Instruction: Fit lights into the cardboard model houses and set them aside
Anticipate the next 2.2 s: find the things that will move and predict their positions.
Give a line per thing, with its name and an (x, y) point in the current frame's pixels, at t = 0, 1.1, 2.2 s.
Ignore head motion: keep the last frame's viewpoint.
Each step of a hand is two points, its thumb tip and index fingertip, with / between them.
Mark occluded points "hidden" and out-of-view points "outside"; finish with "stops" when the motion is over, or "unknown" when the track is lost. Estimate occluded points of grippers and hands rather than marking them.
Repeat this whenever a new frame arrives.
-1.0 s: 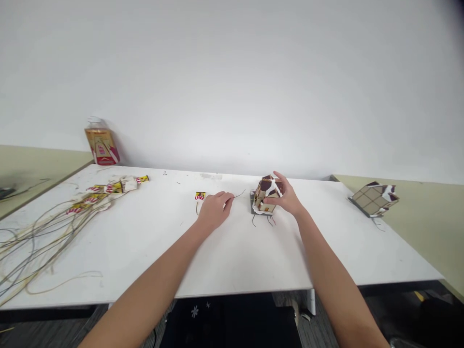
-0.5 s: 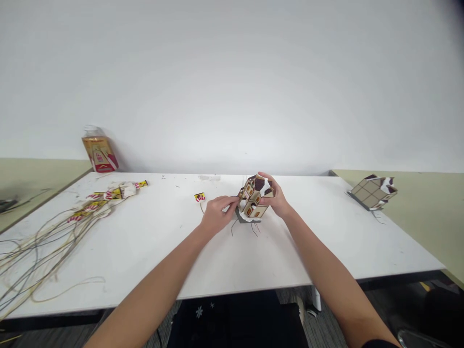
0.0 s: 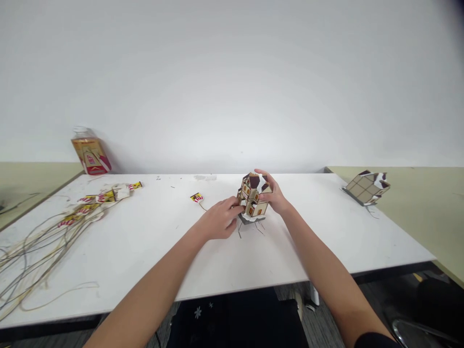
cardboard model house with brown and white roof: (253, 197) (230, 189) (230, 190)
left hand: (237, 219)/(247, 212) (237, 201)/(234, 202) (238, 201)/(236, 201)
right hand: (257, 197)/(255, 171) (242, 198)/(240, 197) (243, 197)/(240, 199)

